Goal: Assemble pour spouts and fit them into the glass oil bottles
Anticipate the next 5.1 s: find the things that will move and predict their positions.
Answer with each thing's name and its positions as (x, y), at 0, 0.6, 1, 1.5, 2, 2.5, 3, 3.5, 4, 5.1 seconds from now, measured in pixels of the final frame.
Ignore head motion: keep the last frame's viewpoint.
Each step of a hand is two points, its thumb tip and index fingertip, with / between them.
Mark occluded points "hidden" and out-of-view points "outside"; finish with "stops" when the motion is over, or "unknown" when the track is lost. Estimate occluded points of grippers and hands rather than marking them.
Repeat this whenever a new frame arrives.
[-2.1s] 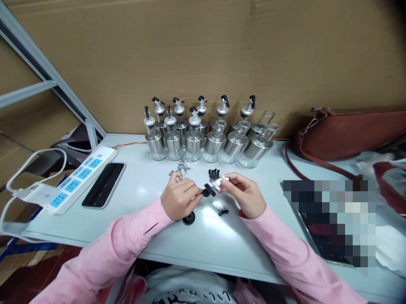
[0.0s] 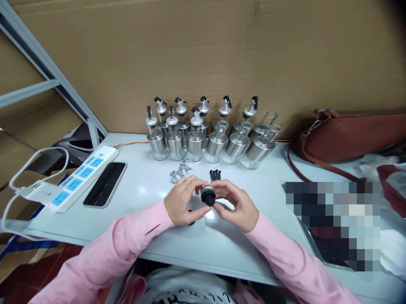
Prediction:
black rubber stopper: (209, 198) (208, 199) (206, 201) (206, 201) (208, 198) (210, 200) (208, 203) (205, 206) (207, 197) (199, 197)
silver pour spout: (207, 189) (206, 190) (206, 192) (205, 192) (208, 191) (210, 191) (208, 197) (205, 200) (209, 189) (203, 190)
left hand: (209, 206)/(209, 188) (204, 207)/(202, 198) (204, 208)/(200, 201) (205, 207)/(200, 202) (206, 205)/(204, 199) (207, 206)/(205, 200) (205, 210)/(202, 204) (199, 212)/(198, 206) (207, 204)/(209, 191) (202, 201)/(208, 196)
right hand: (213, 205)/(210, 188) (212, 209)/(209, 192) (212, 211)/(210, 195) (211, 210)/(212, 198) (211, 206)/(214, 195) (213, 209)/(213, 196) (212, 213)/(207, 198) (210, 216)/(211, 205) (212, 202)/(214, 194) (224, 187)/(220, 188)

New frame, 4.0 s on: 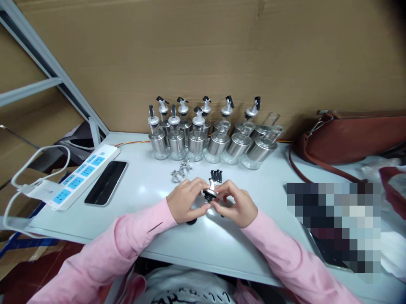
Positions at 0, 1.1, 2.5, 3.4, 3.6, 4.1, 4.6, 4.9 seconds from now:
black rubber stopper: (209, 197) (200, 197) (202, 195) (204, 195) (203, 197) (201, 200) stops
silver pour spout: (210, 189) (204, 189) (207, 191) (209, 192) (208, 193) (207, 197) stops
black spout lever: (221, 176) (222, 180) (224, 178) (217, 184) (216, 185) (216, 190) (216, 193) (217, 194)
left hand: (208, 204)/(210, 191) (203, 201)/(209, 196) (207, 201)/(209, 180) (205, 202)/(213, 177) (204, 202)/(214, 179) (198, 206)/(213, 183) (197, 209)/(213, 186) (197, 207)/(213, 186)
right hand: (213, 202)/(215, 194) (225, 187)/(221, 188) (225, 184)/(231, 185) (216, 192)/(223, 194) (215, 194)/(222, 193) (218, 194)/(209, 192) (216, 199)/(209, 196) (219, 200)/(207, 193)

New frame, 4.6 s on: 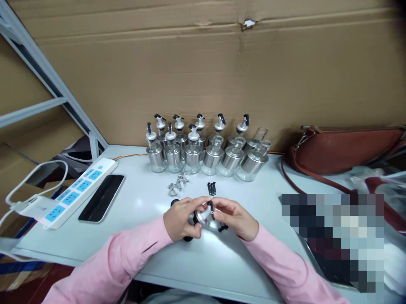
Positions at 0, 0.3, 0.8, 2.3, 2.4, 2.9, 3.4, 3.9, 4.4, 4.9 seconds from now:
black rubber stopper: (197, 218) (196, 215) (196, 216) (195, 217) (195, 218) (197, 217) (196, 216) (214, 209) (223, 202) (232, 197)
silver pour spout: (204, 215) (203, 213) (202, 212) (202, 215) (203, 215) (204, 214) (202, 213) (217, 202) (226, 195) (237, 191)
black spout lever: (211, 207) (212, 208) (216, 204) (211, 207) (210, 207) (213, 205) (209, 203) (220, 191) (230, 184) (243, 181)
left hand: (194, 224)/(209, 199) (194, 222)/(209, 200) (195, 221)/(207, 194) (194, 222)/(209, 191) (194, 222)/(209, 190) (196, 223)/(213, 200) (195, 221)/(208, 199) (201, 202)/(202, 177) (210, 160)/(220, 147) (216, 164)/(222, 148)
right hand: (212, 213)/(206, 210) (214, 214)/(203, 207) (218, 211)/(207, 201) (211, 216)/(206, 209) (210, 216)/(206, 209) (209, 215)/(207, 210) (208, 214)/(203, 207) (221, 194)/(214, 197) (233, 187)/(225, 188) (246, 184)/(235, 183)

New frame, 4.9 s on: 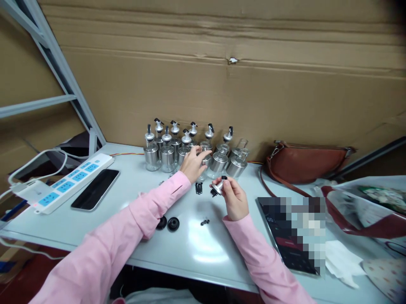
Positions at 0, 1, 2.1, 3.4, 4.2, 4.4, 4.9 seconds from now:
black rubber stopper: (214, 192) (212, 189) (200, 185) (206, 144) stops
silver pour spout: (218, 187) (216, 183) (202, 180) (207, 137) (207, 141) stops
black spout lever: (224, 178) (221, 175) (204, 172) (210, 128) (209, 135) stops
glass oil bottle with steel sleeve: (204, 158) (189, 221) (188, 227) (201, 161) stops
left hand: (205, 166)/(210, 152) (203, 214)/(201, 195) (202, 221)/(194, 206) (209, 160)/(213, 156) (186, 165)/(195, 163) (173, 173)/(174, 172) (171, 191)/(163, 185)
right hand: (225, 180)/(218, 181) (222, 183)/(223, 180) (202, 197)/(202, 180) (227, 181)/(221, 173) (226, 182)/(219, 175) (223, 182)/(217, 178) (224, 182)/(215, 180)

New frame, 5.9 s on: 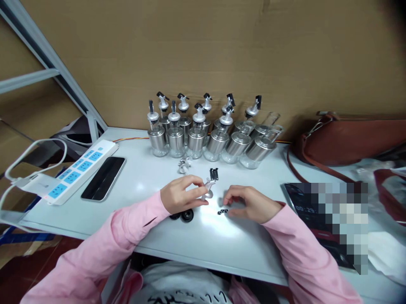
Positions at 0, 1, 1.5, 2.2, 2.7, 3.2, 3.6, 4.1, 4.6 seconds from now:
silver pour spout: (208, 188) (214, 191) (215, 192) (214, 193) (214, 193) (214, 190) (215, 194) (215, 193) (221, 186)
small black spout cap: (226, 210) (222, 183) (226, 185) (221, 186) (222, 185) (222, 185) (223, 186) (220, 185) (229, 178)
left hand: (208, 202)/(207, 192) (213, 210)/(212, 197) (213, 211)/(213, 197) (214, 211)/(214, 197) (214, 211)/(215, 198) (214, 210)/(212, 195) (214, 214)/(213, 197) (214, 213)/(213, 196) (189, 221)/(195, 208)
right hand: (228, 211)/(223, 207) (223, 186)/(224, 181) (222, 187)/(222, 183) (225, 187)/(218, 185) (224, 188)/(217, 184) (226, 183)/(220, 178) (223, 185)/(211, 189) (222, 189)/(211, 192) (222, 184)/(216, 184)

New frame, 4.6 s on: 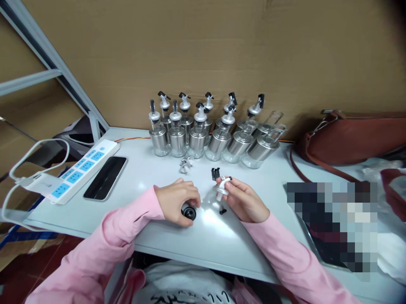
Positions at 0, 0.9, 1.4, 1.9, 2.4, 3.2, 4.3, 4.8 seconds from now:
silver pour spout: (223, 187) (230, 181) (224, 186) (224, 187) (221, 190) (217, 188) (207, 187) (206, 188)
small black spout cap: (231, 178) (243, 179) (237, 184) (237, 183) hidden hidden hidden hidden
black rubber stopper: (189, 212) (211, 188) (214, 193) (214, 194) (214, 193) (213, 190) (209, 195) (207, 197)
left hand: (190, 221)/(196, 208) (205, 195)/(210, 195) (205, 199)/(210, 200) (205, 199)/(211, 201) (207, 203)/(213, 201) (206, 198)/(215, 194) (205, 202)/(202, 194) (203, 205)/(198, 198)
right hand: (224, 184)/(217, 184) (231, 180)/(227, 175) (226, 184)/(223, 182) (227, 185)/(222, 182) (224, 187)/(218, 184) (222, 186)/(213, 183) (212, 203)/(211, 186) (214, 206)/(207, 189)

